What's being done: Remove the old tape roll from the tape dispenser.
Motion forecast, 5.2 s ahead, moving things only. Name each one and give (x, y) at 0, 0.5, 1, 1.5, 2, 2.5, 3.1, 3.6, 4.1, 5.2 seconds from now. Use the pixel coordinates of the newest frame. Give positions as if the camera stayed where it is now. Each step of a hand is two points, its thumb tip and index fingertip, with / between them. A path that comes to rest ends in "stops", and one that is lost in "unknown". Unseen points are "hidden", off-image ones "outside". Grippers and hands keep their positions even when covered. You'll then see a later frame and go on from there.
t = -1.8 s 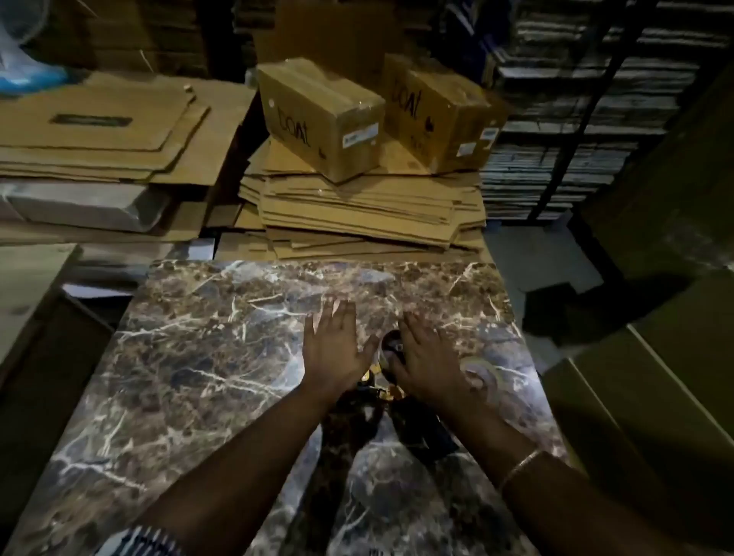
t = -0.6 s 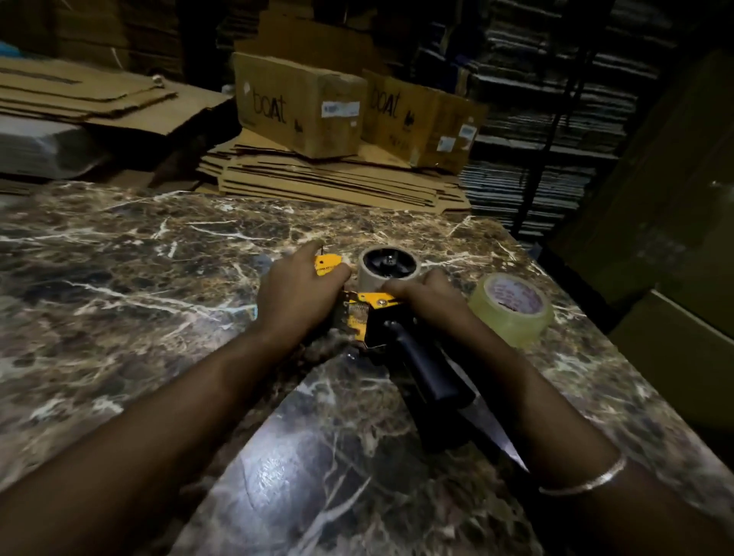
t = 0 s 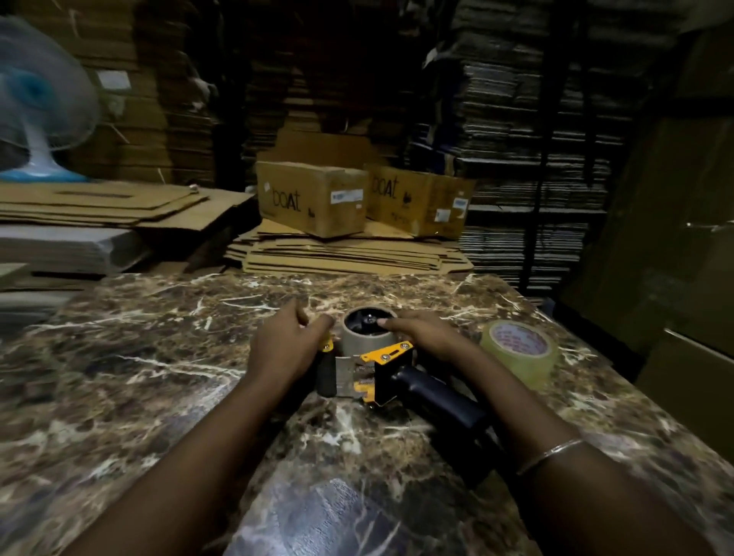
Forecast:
nearly empty whitish tape roll: (368, 329) (364, 333) (372, 336) (372, 337) (372, 339) (372, 339) (373, 338) (374, 336) (375, 334) (390, 313)
left hand: (327, 313)/(305, 329) (332, 301)/(323, 312) (355, 312)/(359, 329) (361, 325)/(361, 331) (360, 323)/(362, 332) (359, 330)/(354, 337) (364, 323)/(364, 330) (367, 327)/(364, 330) (368, 326)/(363, 329) (409, 339)/(394, 290)
right hand: (379, 322)/(384, 335) (378, 323)/(374, 332) (389, 327)/(389, 345) (387, 321)/(388, 341) (379, 328)/(390, 339) (381, 330)/(398, 326) (378, 327)/(381, 333) (379, 332)/(384, 332) (382, 329)/(388, 332) (383, 364)/(374, 321)

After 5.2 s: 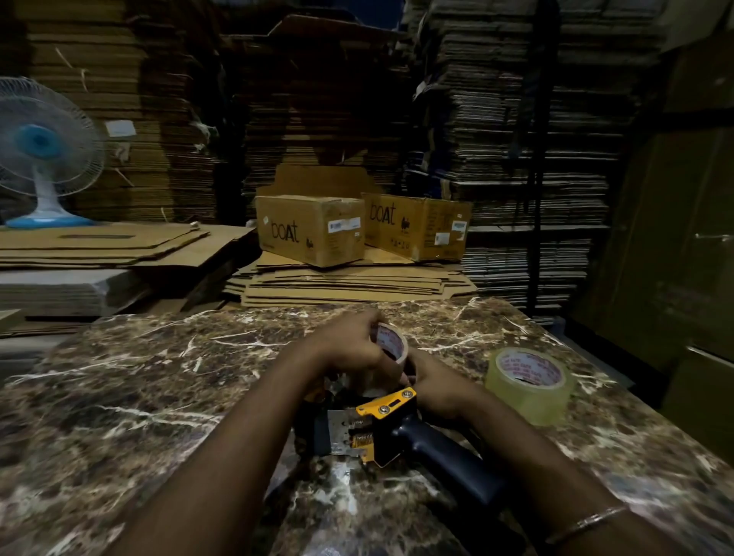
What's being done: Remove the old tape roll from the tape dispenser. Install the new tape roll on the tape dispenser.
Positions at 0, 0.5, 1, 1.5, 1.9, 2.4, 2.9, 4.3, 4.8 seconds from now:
nearly empty whitish tape roll: (383, 349) (344, 295) (288, 356) (283, 360) (266, 359) stops
full yellowish clear tape roll: (529, 384) (529, 384) (529, 384) (529, 384) (529, 384) (529, 384) (522, 394) (436, 307) (430, 311)
left hand: (407, 375)/(390, 321) (354, 273)/(345, 271) (309, 329)/(300, 336) (311, 351)/(297, 328) (347, 317)/(348, 310) (359, 360)/(353, 361) (358, 356)/(349, 359) (343, 330)/(356, 330) (395, 339)/(375, 267)
right hand: (382, 403)/(371, 355) (374, 397)/(379, 353) (392, 370)/(378, 353) (371, 419)/(359, 358) (369, 442)/(364, 331) (403, 328)/(401, 332) (489, 384)/(507, 355) (482, 308)/(460, 309) (473, 302)/(453, 319)

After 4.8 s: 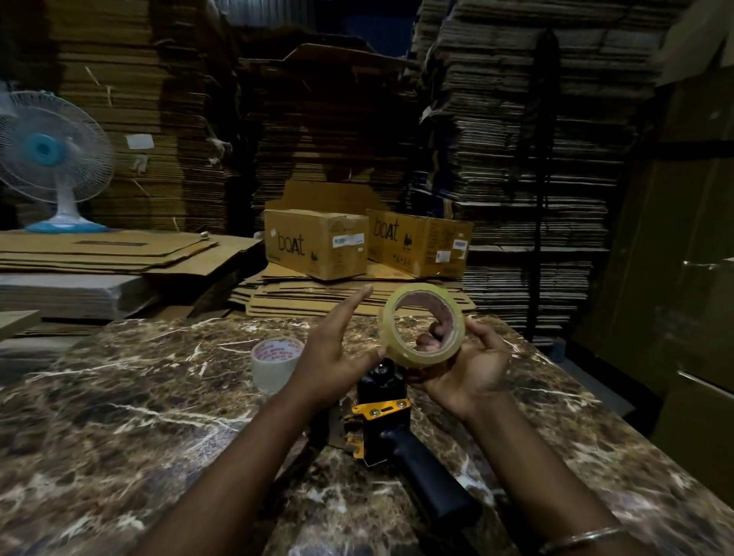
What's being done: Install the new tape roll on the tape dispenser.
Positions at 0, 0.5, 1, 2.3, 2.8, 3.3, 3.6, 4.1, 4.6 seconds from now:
full yellowish clear tape roll: (421, 326) (414, 331) (404, 334) (405, 338) (403, 343) (381, 358) (380, 360) stops
left hand: (388, 351)/(372, 284) (376, 344)/(375, 310) (358, 331)/(363, 332) (357, 340)/(358, 336) (364, 346)/(360, 343) (343, 349)/(347, 341) (344, 355)/(346, 353) (342, 357)/(340, 354) (341, 361)/(341, 358)
right hand: (462, 320)/(443, 334) (446, 321)/(419, 336) (438, 314)/(415, 298) (415, 314)/(420, 333) (417, 310)/(413, 354) (404, 325)/(392, 350) (382, 342)/(396, 326) (372, 395)/(391, 341) (370, 363)/(388, 336)

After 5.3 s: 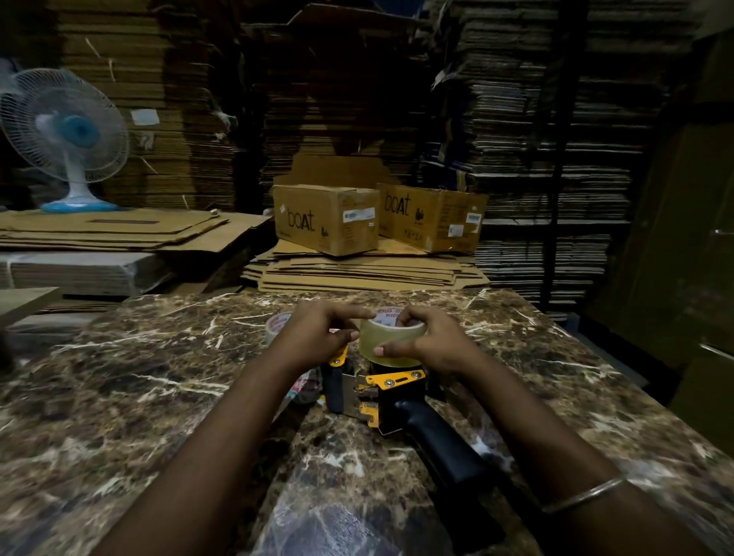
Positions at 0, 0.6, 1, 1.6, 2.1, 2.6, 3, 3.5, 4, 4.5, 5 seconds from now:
yellow and black tape dispenser: (393, 399) (393, 399) (397, 390) (409, 376) stops
full yellowish clear tape roll: (392, 338) (396, 333) (393, 313) (398, 305) (401, 315) (397, 315) (400, 314) (397, 314) stops
left hand: (356, 334)/(373, 312) (368, 337)/(375, 302) (377, 296)/(384, 311) (390, 301)/(395, 309) (395, 327)/(405, 304) (383, 294)/(388, 313) (395, 289)/(390, 296) (385, 296)/(388, 309) (382, 282)/(389, 302) (386, 291)/(399, 301) (386, 302)/(393, 308)
right hand: (377, 353)/(397, 333) (391, 370)/(398, 327) (388, 359)/(403, 288) (423, 308)/(407, 292) (408, 345)/(396, 315) (418, 276)/(394, 307) (422, 277)/(418, 292) (415, 284)/(405, 294) (418, 283)/(404, 294) (419, 294)/(407, 304) (414, 296)/(408, 309)

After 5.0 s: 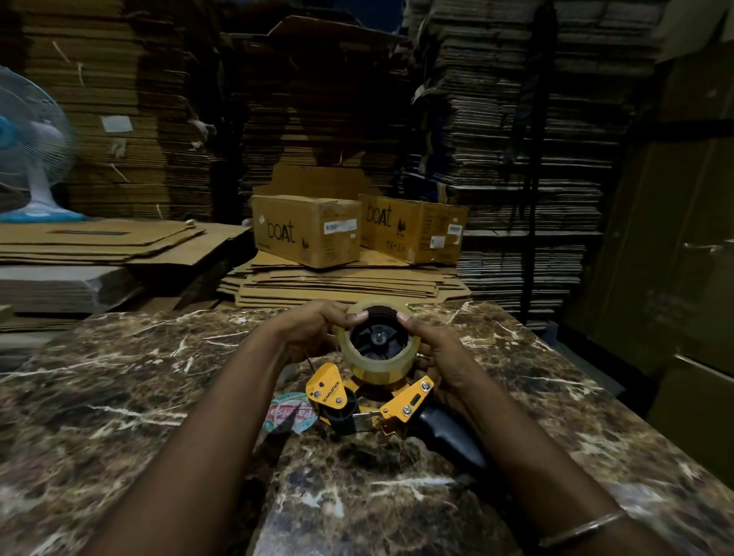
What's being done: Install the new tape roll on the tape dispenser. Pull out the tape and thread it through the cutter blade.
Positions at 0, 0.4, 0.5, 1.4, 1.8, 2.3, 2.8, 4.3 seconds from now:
full yellowish clear tape roll: (378, 340) (381, 343) (380, 344) (394, 348) (400, 356) (416, 373) stops
left hand: (367, 322)/(375, 329) (367, 324)/(367, 334) (369, 329)/(367, 338) (364, 297)/(349, 306) (361, 364)/(332, 367) (362, 358)/(350, 348) (384, 421)/(367, 388) (378, 383)/(382, 354)
right hand: (396, 316)/(391, 329) (397, 334)/(390, 342) (394, 337)/(389, 343) (411, 355)/(408, 320) (417, 366)/(413, 335) (429, 366)/(434, 350) (397, 350)/(408, 319) (419, 371)/(390, 351)

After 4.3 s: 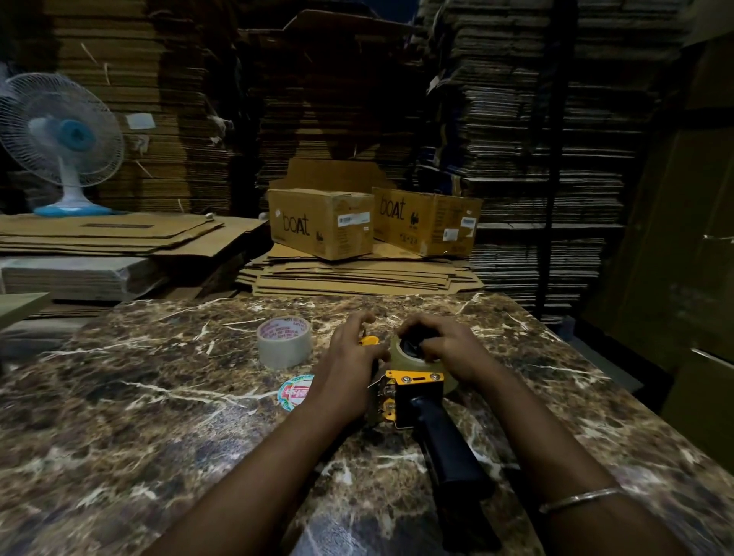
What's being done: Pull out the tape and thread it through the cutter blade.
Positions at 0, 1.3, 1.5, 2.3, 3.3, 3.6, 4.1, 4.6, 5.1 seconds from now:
yellow and black tape dispenser: (413, 394) (411, 397) (412, 398) (399, 402) (393, 404) (391, 403) stops
full yellowish clear tape roll: (417, 357) (400, 361) (400, 361) (388, 357) (388, 357) hidden hidden hidden hidden
left hand: (386, 367)/(390, 340) (375, 385)/(377, 390) (370, 386)/(368, 393) (339, 392)/(340, 397) (351, 398)/(338, 387) (337, 398)/(338, 394) (309, 398)/(304, 397) (292, 387)/(292, 386) (290, 377)/(294, 376)
right hand: (425, 356)/(398, 336) (380, 379)/(375, 342) (379, 378)/(374, 344) (359, 370)/(348, 351) (336, 377)/(334, 372) (327, 388)/(332, 365) (329, 414)/(323, 342) (327, 427)/(324, 344) (337, 414)/(325, 343)

